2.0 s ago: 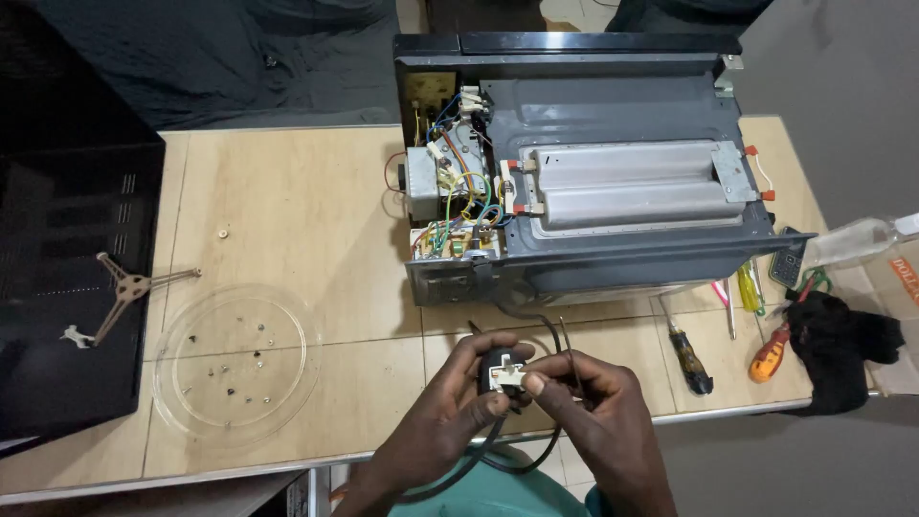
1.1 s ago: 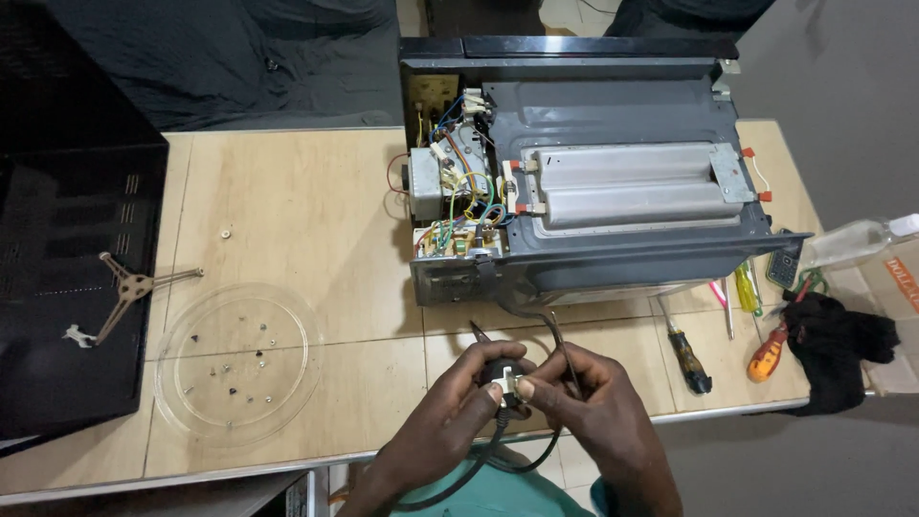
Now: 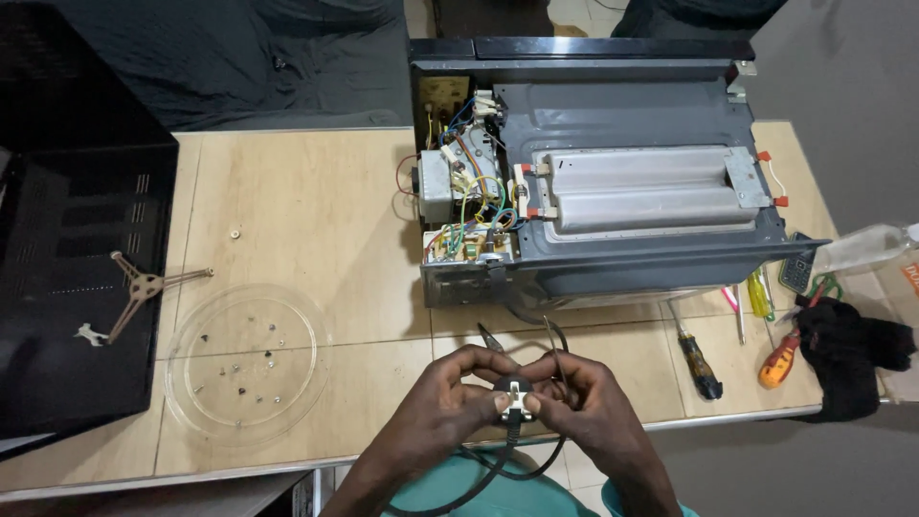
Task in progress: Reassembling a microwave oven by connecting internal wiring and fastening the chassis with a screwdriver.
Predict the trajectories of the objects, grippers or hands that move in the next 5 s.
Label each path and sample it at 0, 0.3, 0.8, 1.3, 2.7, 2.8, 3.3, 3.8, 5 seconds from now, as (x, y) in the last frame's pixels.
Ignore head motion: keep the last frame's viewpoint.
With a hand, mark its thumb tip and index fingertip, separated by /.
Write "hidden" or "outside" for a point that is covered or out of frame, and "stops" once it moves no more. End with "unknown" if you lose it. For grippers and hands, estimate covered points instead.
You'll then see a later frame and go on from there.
black power plug with cord: (514, 399) (513, 399) (508, 377) (506, 374) (459, 365) (459, 366) (455, 366) (453, 365) (446, 362)
black needle-nose pliers: (491, 342) (491, 342) (491, 342) (491, 342) (501, 355) (507, 358) (508, 361) (484, 366) (466, 372)
left hand: (512, 399)/(515, 372) (519, 401)/(518, 378) (513, 395)/(528, 351) (511, 392)/(522, 347) (468, 378)/(469, 350) (467, 376)/(469, 350) (453, 368)/(468, 349) (459, 378)/(467, 350) (437, 376)/(463, 346)
right hand: (525, 400)/(519, 389) (517, 398)/(518, 393) (526, 377)/(520, 373) (544, 362)/(523, 373) (500, 389)/(516, 357) (503, 383)/(524, 382) (504, 367)/(516, 370) (497, 373)/(490, 361) (464, 376)/(462, 365)

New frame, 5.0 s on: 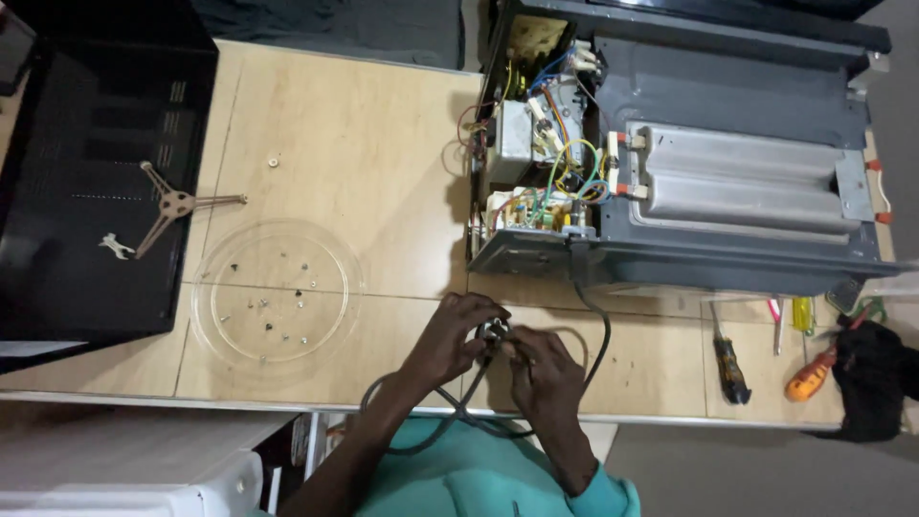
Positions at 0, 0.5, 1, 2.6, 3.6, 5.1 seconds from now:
black power plug with cord: (492, 330) (493, 331) (491, 336) (506, 324) (552, 326) (509, 333)
black needle-nose pliers: (520, 345) (573, 336) (535, 333) (543, 320) stops
thin metal rod tool: hidden hidden hidden (680, 394) (642, 388) hidden
left hand: (486, 343)/(508, 316) (497, 344)/(505, 314) (505, 359)/(503, 314) (510, 326)/(519, 310) (548, 328)/(575, 304) (514, 340)/(522, 313)
right hand: (512, 347)/(509, 335) (565, 333)/(564, 332) (527, 332)/(550, 327) (651, 401)/(633, 394) (611, 358)/(620, 372) (553, 353)/(549, 346)

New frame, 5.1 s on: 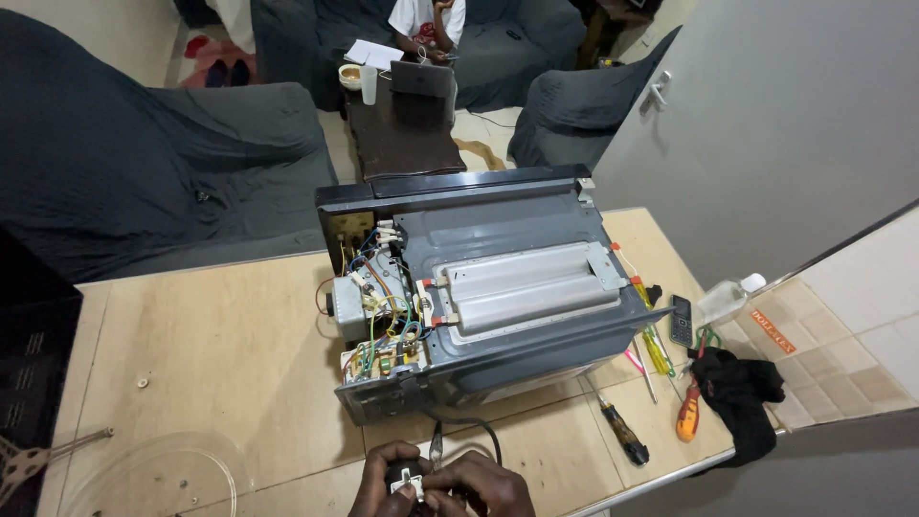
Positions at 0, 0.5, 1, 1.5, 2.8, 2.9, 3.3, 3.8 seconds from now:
black power plug with cord: (406, 481) (415, 492) (365, 471) (350, 484) (383, 478) stops
left hand: (411, 487)/(416, 455) (423, 499)/(435, 460) (358, 475)/(367, 433) (330, 489)/(350, 451) (377, 483)/(391, 446) (374, 480)/(391, 448) (377, 483)/(395, 450) (373, 483)/(394, 457)
right hand: (426, 492)/(422, 486) (417, 503)/(428, 502) (432, 502)/(432, 503) (412, 490)/(420, 492) (418, 500)/(408, 485) (417, 502)/(406, 488) (423, 495)/(409, 484) (437, 498)/(417, 493)

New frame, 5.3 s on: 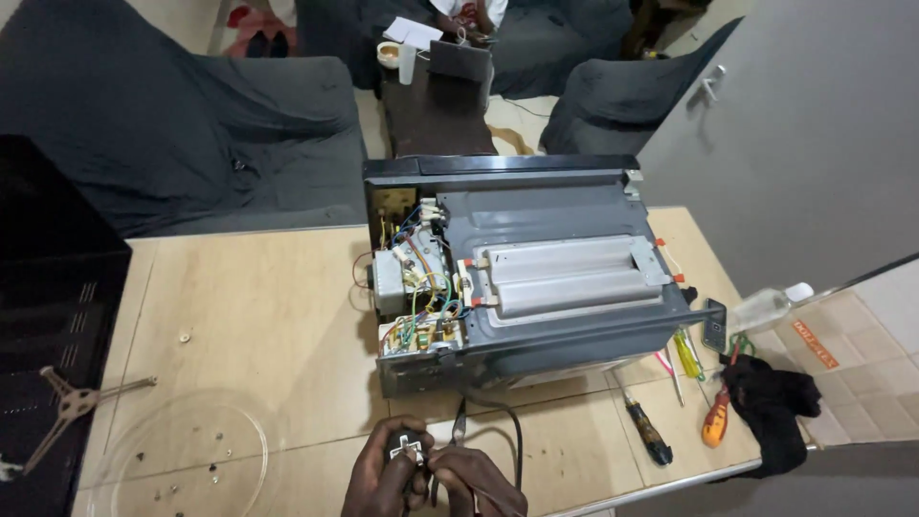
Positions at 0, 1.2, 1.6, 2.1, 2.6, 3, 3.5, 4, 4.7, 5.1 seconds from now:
thin metal rod tool: (477, 493) (507, 462) (503, 458) (498, 454) (494, 451) (491, 451) (502, 466) (506, 464) (506, 459) (508, 486)
right hand: (441, 465)/(423, 473) (478, 453)/(457, 457) (464, 468)/(448, 466) (457, 458)/(439, 457) (469, 442)/(449, 448) (459, 449)/(443, 460) (476, 456)/(454, 458) (477, 452)/(455, 453) (479, 451)/(455, 458) (483, 466)/(459, 468)

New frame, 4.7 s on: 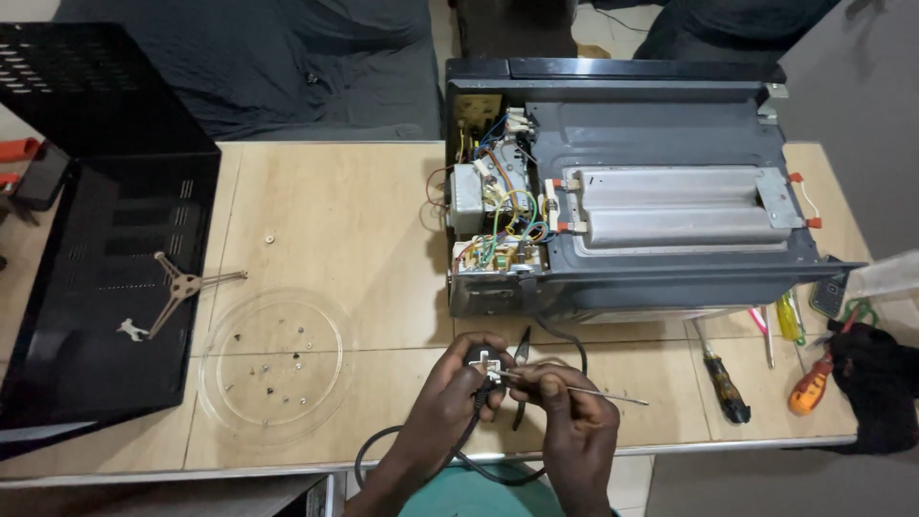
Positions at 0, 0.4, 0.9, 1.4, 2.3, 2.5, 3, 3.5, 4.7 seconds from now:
black power plug with cord: (485, 368) (484, 364) (483, 359) (478, 362) (493, 378) (498, 381) (502, 385) (495, 385) (485, 368)
thin metal rod tool: (574, 388) (577, 413) (557, 402) (552, 397) (597, 392) (589, 391) (585, 367) (572, 364) (560, 363)
left hand: (484, 366)/(504, 350) (485, 363)/(503, 346) (479, 363)/(499, 343) (487, 364)/(498, 347) (505, 381)/(519, 365) (517, 389)/(525, 365) (522, 400)/(525, 374) (526, 397)/(519, 380) (494, 371)/(503, 356)
right hand: (548, 376)/(520, 379) (553, 391)/(526, 389) (540, 382)/(517, 378) (533, 392)/(511, 386) (563, 384)/(548, 379) (552, 385)/(544, 381) (553, 367)/(536, 373) (543, 361)/(534, 368) (539, 357)/(528, 364)

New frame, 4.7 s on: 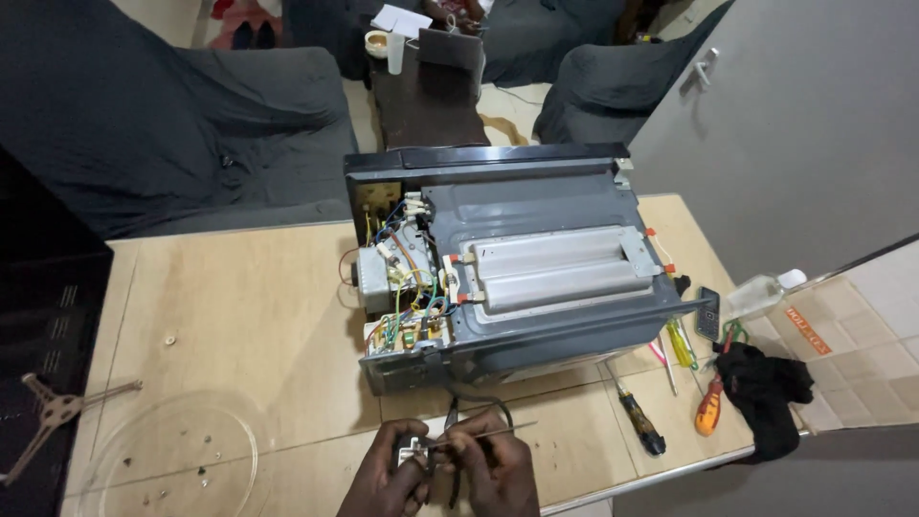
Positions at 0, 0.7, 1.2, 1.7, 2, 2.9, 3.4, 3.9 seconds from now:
black power plug with cord: (412, 452) (411, 453) (416, 466) (412, 463) (418, 465) (423, 453) (428, 458) (431, 456)
left hand: (422, 454)/(430, 436) (431, 467)/(432, 433) (438, 486)/(441, 449) (426, 479)/(438, 450) (448, 473)/(436, 447) (432, 477)/(423, 421) (430, 483)/(431, 436) (423, 492)/(431, 447)
right hand: (459, 435)/(451, 443) (467, 436)/(457, 440) (459, 434)/(454, 448) (462, 437)/(451, 447) (467, 438)/(455, 443) (435, 463)/(432, 466) (439, 466)/(443, 487) (441, 474)/(441, 492)

